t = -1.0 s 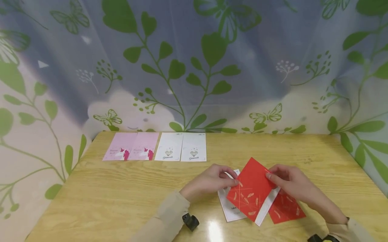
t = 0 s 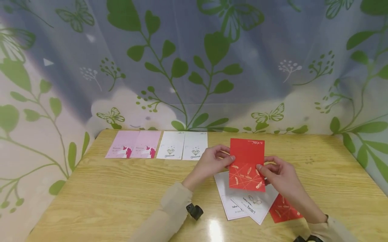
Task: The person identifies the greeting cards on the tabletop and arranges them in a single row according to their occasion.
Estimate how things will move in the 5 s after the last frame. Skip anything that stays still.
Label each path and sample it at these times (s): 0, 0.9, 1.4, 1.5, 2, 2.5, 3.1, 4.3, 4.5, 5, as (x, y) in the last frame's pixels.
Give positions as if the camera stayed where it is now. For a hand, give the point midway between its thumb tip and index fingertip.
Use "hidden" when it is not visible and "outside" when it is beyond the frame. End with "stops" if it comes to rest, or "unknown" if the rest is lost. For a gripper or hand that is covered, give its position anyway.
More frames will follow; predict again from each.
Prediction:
red greeting card with gold pattern: (247, 165) (232, 149) (226, 148) stops
red greeting card with gold pattern: (283, 208) (283, 208) (283, 208) (283, 208) (283, 208) (283, 208) (283, 208) (283, 208) (282, 198) (281, 196)
white greeting card with heart text: (258, 200) (258, 200) (258, 200) (258, 200) (258, 200) (258, 200) (258, 200) (258, 200) (257, 195) (255, 192)
left hand: (231, 155) (220, 156) (217, 157) (216, 158) (215, 159) (214, 157) (213, 157) (247, 176) (255, 180) (257, 191)
right hand: (255, 161) (240, 147) (234, 146) (234, 146) (233, 147) (233, 146) (236, 145) (272, 177) (273, 179) (280, 171)

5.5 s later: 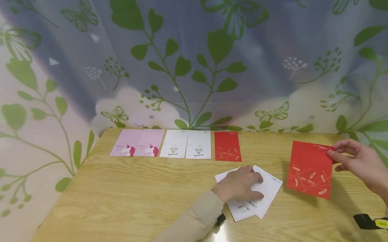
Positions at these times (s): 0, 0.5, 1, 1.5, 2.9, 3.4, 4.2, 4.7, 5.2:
red greeting card with gold pattern: (311, 169) (297, 169) (280, 155) (268, 146) (256, 146) stops
left hand: (259, 186) (266, 181) (260, 166) (251, 155) (244, 161) (243, 161) (231, 155) (231, 155) (235, 156)
right hand: (320, 149) (311, 151) (289, 149) (272, 147) (262, 145) stops

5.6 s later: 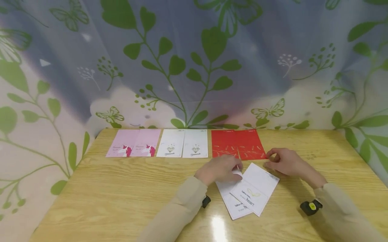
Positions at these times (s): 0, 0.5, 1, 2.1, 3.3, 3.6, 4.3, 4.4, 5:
white greeting card with heart text: (255, 189) (255, 189) (255, 189) (255, 189) (263, 177) (270, 165) (283, 151) (285, 150) (288, 145)
left hand: (239, 171) (238, 173) (239, 173) (241, 181) (245, 175) (250, 167) (264, 157) (268, 159) (273, 158)
right hand: (261, 159) (259, 156) (259, 156) (260, 160) (272, 161) (280, 153) (290, 155) (291, 154) (294, 148)

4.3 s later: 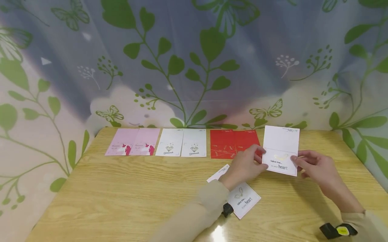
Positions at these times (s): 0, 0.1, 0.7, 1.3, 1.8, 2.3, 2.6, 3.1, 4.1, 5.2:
white greeting card with heart text: (235, 192) (235, 192) (235, 192) (235, 192) (235, 192) (235, 192) (235, 192) (235, 192) (231, 190) (248, 166)
left hand: (262, 156) (266, 159) (271, 158) (270, 155) (272, 155) (271, 155) (267, 153) (255, 157) (223, 170) (232, 154)
right hand: (287, 155) (289, 154) (291, 148) (289, 146) (287, 147) (286, 147) (287, 145) (277, 151) (246, 185) (258, 169)

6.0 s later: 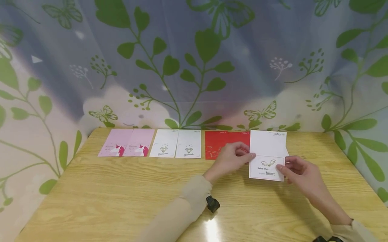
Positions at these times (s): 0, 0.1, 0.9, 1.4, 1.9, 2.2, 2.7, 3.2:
white greeting card with heart text: (267, 155) (270, 156) (290, 149) (299, 149) (302, 148) (304, 147) (301, 148) (300, 148)
left hand: (250, 153) (253, 153) (274, 160) (278, 164) (265, 167) stops
right hand: (275, 162) (278, 162) (296, 158) (306, 159) unknown

